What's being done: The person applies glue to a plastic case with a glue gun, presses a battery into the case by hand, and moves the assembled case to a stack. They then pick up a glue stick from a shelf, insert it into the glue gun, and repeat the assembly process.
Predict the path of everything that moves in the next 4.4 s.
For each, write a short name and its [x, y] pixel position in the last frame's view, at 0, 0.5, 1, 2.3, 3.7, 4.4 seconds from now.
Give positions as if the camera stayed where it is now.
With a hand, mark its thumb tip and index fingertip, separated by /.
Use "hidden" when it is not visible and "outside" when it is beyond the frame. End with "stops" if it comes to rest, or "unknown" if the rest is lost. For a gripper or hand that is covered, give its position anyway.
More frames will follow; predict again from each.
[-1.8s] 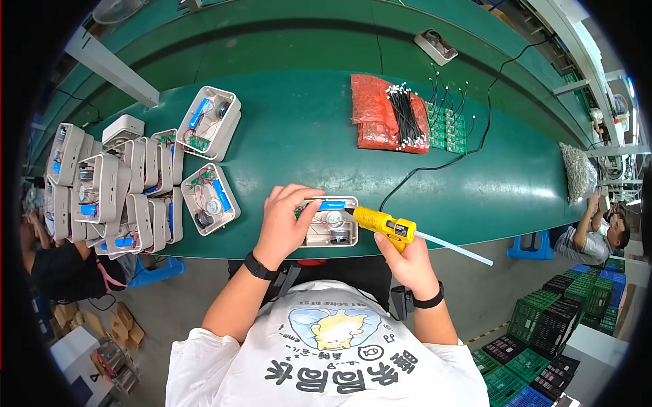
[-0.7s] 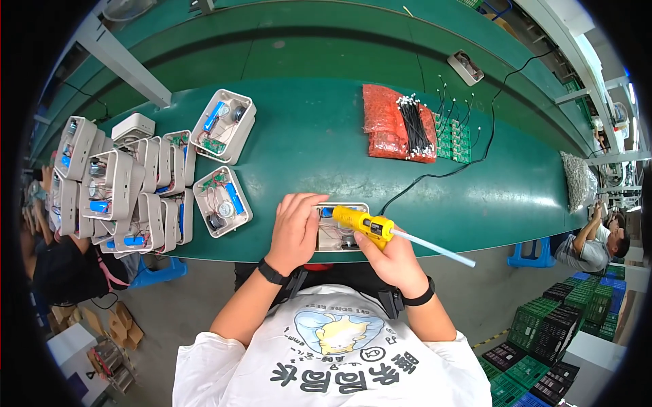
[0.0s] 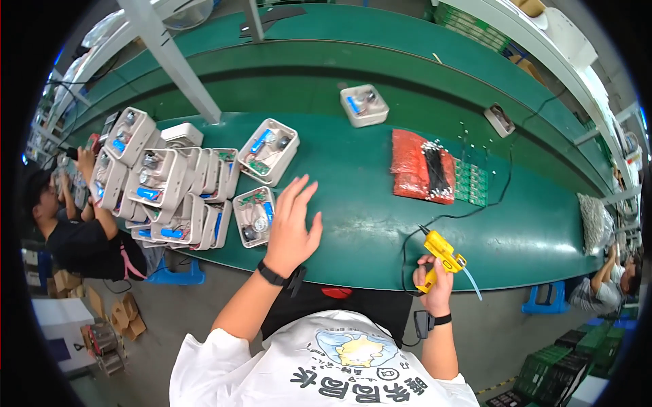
yellow hot glue gun: [441, 253] [443, 246] [453, 248] [385, 263] [391, 267] [385, 264]
white plastic case with electronics: [255, 216] [255, 216] [329, 261] stops
blue cylindrical battery: [269, 213] [269, 213] [333, 246] [312, 221] [336, 248] [339, 249]
left hand: [319, 215]/[310, 184] [293, 260]/[283, 237] [321, 277]/[319, 244] [311, 233]/[311, 228] [330, 254]/[322, 249] [327, 247]/[324, 242]
right hand: [440, 259]/[431, 260] [442, 254]/[433, 253] [448, 255]/[438, 253] [378, 277]/[374, 270] [384, 277]/[383, 269] [377, 273]/[379, 266]

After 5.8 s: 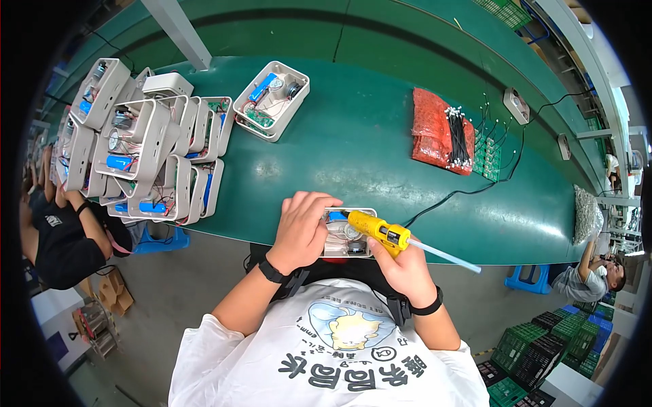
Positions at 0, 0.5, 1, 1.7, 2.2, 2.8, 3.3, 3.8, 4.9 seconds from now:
yellow hot glue gun: [380, 231] [433, 227] [452, 223] [443, 230] [396, 236] [389, 234] [399, 239] [404, 237] [404, 243]
white plastic case with electronics: [346, 233] [365, 135] [574, 150] stops
white plastic case with electronics: [271, 97] [271, 97] [317, 127] [341, 234] [345, 235] [345, 235] [350, 234] stops
blue cylindrical battery: [337, 216] [354, 120] [437, 57] [437, 57] [437, 57] hidden hidden hidden hidden
blue cylindrical battery: [263, 88] [263, 88] [317, 114] [347, 218] [325, 191] [337, 203] [350, 217] stops
left hand: [320, 223]/[337, 203] [321, 161]/[318, 135] [325, 164]/[300, 117] [338, 224]/[333, 219] [325, 207]/[322, 201] [323, 210]/[324, 198] [338, 221]/[342, 209] [335, 216]/[330, 212] [332, 220]/[342, 206]
right hand: [370, 245]/[369, 235] [423, 236]/[418, 222] [448, 227]/[435, 226] [439, 238]/[431, 233] [391, 249]/[384, 237] [381, 248]/[380, 238] [391, 252]/[393, 243] [395, 247]/[392, 238] [392, 254]/[393, 243]

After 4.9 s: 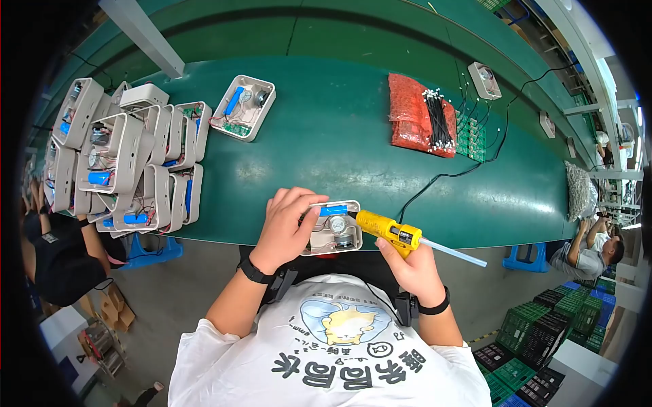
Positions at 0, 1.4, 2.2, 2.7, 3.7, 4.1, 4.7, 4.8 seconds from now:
yellow hot glue gun: [390, 231] [423, 211] [424, 210] [422, 212] [353, 216] [355, 215] [349, 214] [350, 216]
white plastic case with electronics: [331, 228] [333, 94] [517, 97] stops
white plastic case with electronics: [242, 107] [242, 107] [318, 226] [319, 226] [326, 224] stops
blue cylindrical battery: [334, 210] [319, 85] [400, 23] stops
blue cylindrical battery: [233, 100] [233, 100] [319, 211] [320, 214] [285, 209] [285, 204] [301, 198] [307, 198]
left hand: [314, 214]/[324, 198] [280, 157]/[273, 131] [302, 229]/[292, 228] [308, 219]/[305, 209] [295, 215]/[285, 201] [293, 209]/[285, 199] [297, 207]/[290, 198] [299, 206]/[295, 196]
right hand: [379, 243]/[380, 233] [418, 218]/[409, 215] [419, 219]/[410, 217] [415, 221]/[408, 217] [350, 229]/[346, 215] [351, 229]/[346, 216] [344, 231]/[341, 219] [345, 231]/[342, 220]

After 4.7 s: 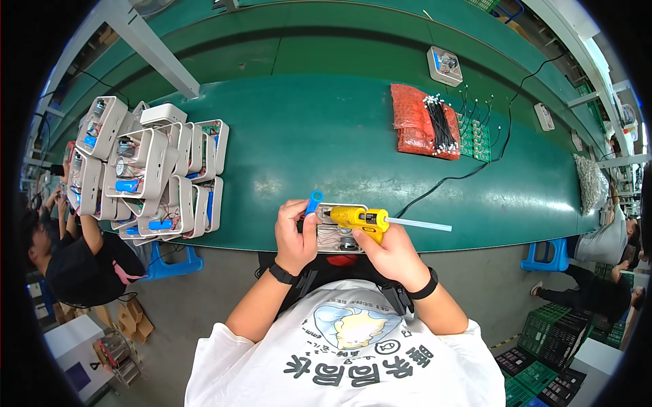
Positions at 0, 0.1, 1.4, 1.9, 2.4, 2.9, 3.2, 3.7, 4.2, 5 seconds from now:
yellow hot glue gun: [361, 219] [361, 221] [394, 224] [393, 228] [394, 231] [390, 231] [382, 232] [381, 226] [444, 215] [437, 210]
white plastic case with electronics: [339, 230] [339, 230] [340, 229] [339, 228] [341, 229] [356, 228] [355, 230] [352, 228] [440, 55] [440, 55]
blue cylindrical battery: [314, 202] [319, 203] [350, 216] stops
blue cylindrical battery: [90, 140] [90, 140] [90, 140] [90, 140] [90, 140] [90, 140] [90, 140] [90, 140] [90, 140] [106, 134]
left hand: [312, 215]/[305, 206] [313, 213]/[309, 204] [326, 210]/[321, 202] [325, 212]/[326, 205] [326, 212]/[328, 206] [333, 223]/[348, 204] [332, 226]/[348, 204] [321, 219]/[329, 199] [283, 173]/[274, 138] [98, 134]/[92, 155]
right hand: [356, 235]/[353, 224] [357, 235]/[355, 225] [386, 236]/[383, 226] [386, 240]/[386, 227] [386, 243]/[389, 231] [381, 245]/[378, 240] [375, 245]/[375, 237] [378, 237]/[374, 229] [436, 221]/[422, 220] [431, 216]/[420, 216]

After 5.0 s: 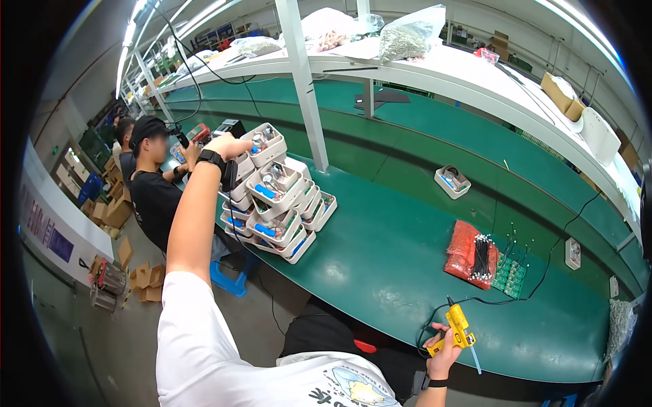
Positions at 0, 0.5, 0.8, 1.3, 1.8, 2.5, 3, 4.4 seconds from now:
yellow hot glue gun: [458, 327] [459, 329] [464, 330] [462, 330] [461, 330] [438, 329] [394, 314] [417, 328]
white plastic case with electronics: [263, 143] [268, 134] [377, 286] [369, 298] [371, 297] [377, 307] stops
white plastic case with electronics: [236, 168] [237, 141] [358, 246] [371, 263] [381, 261] stops
blue cylindrical battery: [254, 149] [254, 136] [369, 272] [368, 287] [379, 291] [382, 297] [352, 285] [386, 301]
blue cylindrical battery: hidden hidden hidden [372, 251] [387, 251] stops
left hand: [252, 144]/[236, 152] [245, 143]/[241, 125] [355, 260]/[377, 232] [362, 280]/[377, 260] [366, 288]/[370, 283] [374, 300]/[374, 291] [358, 291]/[356, 284] [374, 303]/[378, 298]

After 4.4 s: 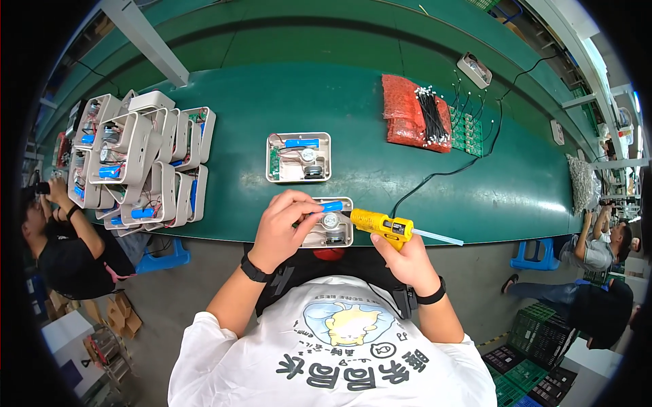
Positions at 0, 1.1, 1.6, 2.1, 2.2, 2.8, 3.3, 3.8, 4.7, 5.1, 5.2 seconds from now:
yellow hot glue gun: [383, 225] [382, 226] [382, 224] [361, 223] [354, 222] [350, 220] [441, 208] [431, 210] [436, 211] [388, 222] [373, 221]
white plastic case with electronics: [326, 223] [323, 221] [322, 220] [319, 220] [319, 220] [317, 221] [315, 119] [371, 39] stops
white plastic case with electronics: [298, 158] [298, 158] [298, 158] [298, 158] [298, 158] [298, 158] [298, 158] [299, 158] [337, 222] stops
blue cylindrical battery: [330, 207] [328, 206] [324, 207] [324, 207] [324, 207] [324, 207] [307, 104] [390, 16] stops
blue cylindrical battery: [302, 143] [302, 143] [302, 143] [302, 143] [302, 143] [302, 143] [302, 144] [302, 145] [344, 207] [320, 184] [309, 185]
left hand: [317, 216]/[319, 208] [313, 206]/[319, 194] [310, 206]/[321, 195] [298, 216]/[318, 196] [298, 216]/[319, 196] [303, 221]/[309, 194] [308, 163]/[284, 105] [291, 175]/[283, 114] [330, 213]/[329, 205] [319, 199]/[318, 194] [312, 198]/[310, 190]
right hand: [375, 236]/[373, 225] [372, 236]/[372, 226] [371, 239]/[371, 228] [354, 237]/[347, 230] [348, 237]/[344, 233] [346, 233]/[342, 228] [435, 218]/[423, 214] [423, 219]/[412, 213] [427, 220]/[416, 216] [385, 233]/[373, 226] [370, 234]/[360, 228]

